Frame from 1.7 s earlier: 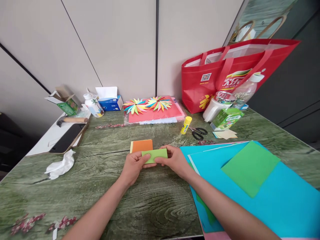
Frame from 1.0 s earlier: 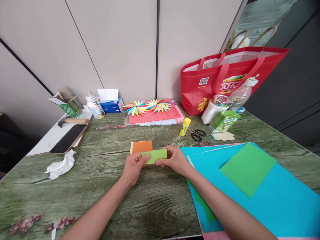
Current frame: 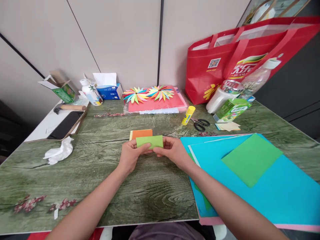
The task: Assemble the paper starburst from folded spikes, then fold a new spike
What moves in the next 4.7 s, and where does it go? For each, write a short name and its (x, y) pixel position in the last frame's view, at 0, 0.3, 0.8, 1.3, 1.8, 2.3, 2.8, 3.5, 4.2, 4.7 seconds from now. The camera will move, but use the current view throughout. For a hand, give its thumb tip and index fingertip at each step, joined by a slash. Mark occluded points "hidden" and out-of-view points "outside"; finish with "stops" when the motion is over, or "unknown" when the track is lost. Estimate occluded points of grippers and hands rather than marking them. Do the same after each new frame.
left hand: (150, 145)/(150, 140) (151, 145)/(149, 140) (151, 145)/(149, 140) (153, 148)/(151, 144) (154, 149)/(150, 143) (152, 147)/(148, 140) (153, 150)/(150, 142) (154, 151)/(153, 143) (155, 152)/(153, 145) (153, 149)/(155, 144)
right hand: (154, 150)/(156, 146) (154, 147)/(158, 146) (155, 149)/(158, 142) (153, 150)/(153, 145) (154, 150)/(154, 145) (156, 148)/(154, 143) (158, 146)/(159, 139) (161, 148)/(154, 144) (157, 150)/(154, 144) (159, 148)/(155, 142)

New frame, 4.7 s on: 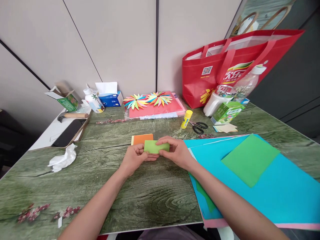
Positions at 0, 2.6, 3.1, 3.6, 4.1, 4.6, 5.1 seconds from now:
small light green paper square: (155, 147) (132, 141) (136, 144) (141, 144) (145, 145) (148, 148) (151, 146)
left hand: (154, 153)/(156, 148) (125, 141)/(127, 137) (130, 145)/(130, 140) (136, 144)/(133, 138) (141, 141)/(144, 137) (149, 145)/(147, 139) (148, 145)/(149, 137)

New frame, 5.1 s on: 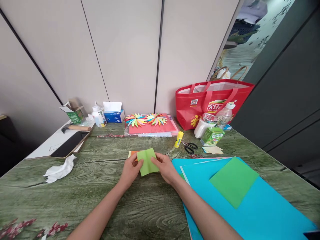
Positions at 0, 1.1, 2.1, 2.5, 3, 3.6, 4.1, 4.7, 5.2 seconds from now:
left hand: (145, 159)/(146, 153) (143, 157)/(145, 154) (147, 161)/(146, 155) (148, 162)/(147, 157) stops
right hand: (151, 159)/(147, 155) (151, 167)/(149, 160) (151, 162)/(154, 151) (150, 161)/(152, 155) (151, 159)/(150, 155) (152, 161)/(151, 157) stops

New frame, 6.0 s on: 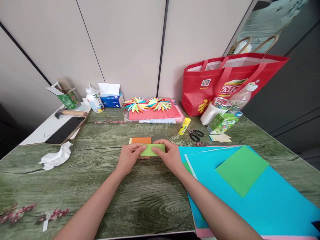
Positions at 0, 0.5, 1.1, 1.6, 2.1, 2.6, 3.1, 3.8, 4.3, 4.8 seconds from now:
small light green paper square: (151, 149) (152, 149) (151, 147) (150, 147) (150, 147) (150, 151) (148, 156) (148, 149) stops
right hand: (153, 148)/(154, 145) (154, 147)/(156, 143) (158, 142)/(157, 142) (158, 142)/(157, 143) (158, 142)/(158, 143) (157, 144)/(157, 146) (153, 148)/(153, 149) (153, 147)/(157, 151) (155, 143)/(157, 150) (151, 147)/(153, 153)

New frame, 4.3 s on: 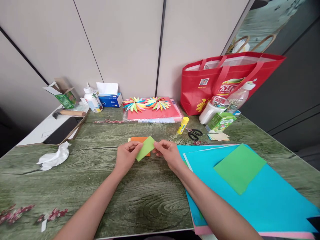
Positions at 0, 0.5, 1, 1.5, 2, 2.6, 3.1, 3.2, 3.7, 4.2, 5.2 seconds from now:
small light green paper square: (146, 148) (146, 148) (146, 148) (147, 148) (148, 147) (147, 147) (149, 142) (150, 142) (150, 145) (146, 141) (158, 137)
left hand: (143, 145)/(144, 147) (144, 146)/(144, 147) (144, 145)/(143, 146) (144, 146)/(143, 146) (144, 145)/(143, 146) (143, 145)/(142, 145) (152, 153)/(149, 146) (151, 153)/(148, 151) (151, 151)/(149, 152) (146, 147)/(145, 146) (143, 148)/(146, 145)
right hand: (154, 143)/(156, 149) (150, 147)/(152, 153) (147, 149)/(149, 155) (145, 151)/(147, 159) (143, 158)/(144, 162) (145, 156)/(146, 157) (148, 150)/(150, 152) (149, 149)/(151, 152) (149, 151)/(151, 146) (161, 139)/(164, 137) (159, 138)/(159, 139)

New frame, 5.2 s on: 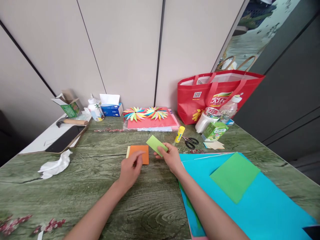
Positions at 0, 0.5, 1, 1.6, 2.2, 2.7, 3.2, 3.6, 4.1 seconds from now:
small light green paper square: (157, 145) (156, 145) (155, 145) (142, 147) stops
right hand: (157, 146)/(158, 147) (157, 148)/(157, 147) (161, 142)/(157, 147) (150, 155)/(144, 149) (147, 157)/(146, 149) (148, 159)/(147, 148) (147, 158)/(145, 151) (149, 156)/(146, 152) (151, 153)/(146, 153)

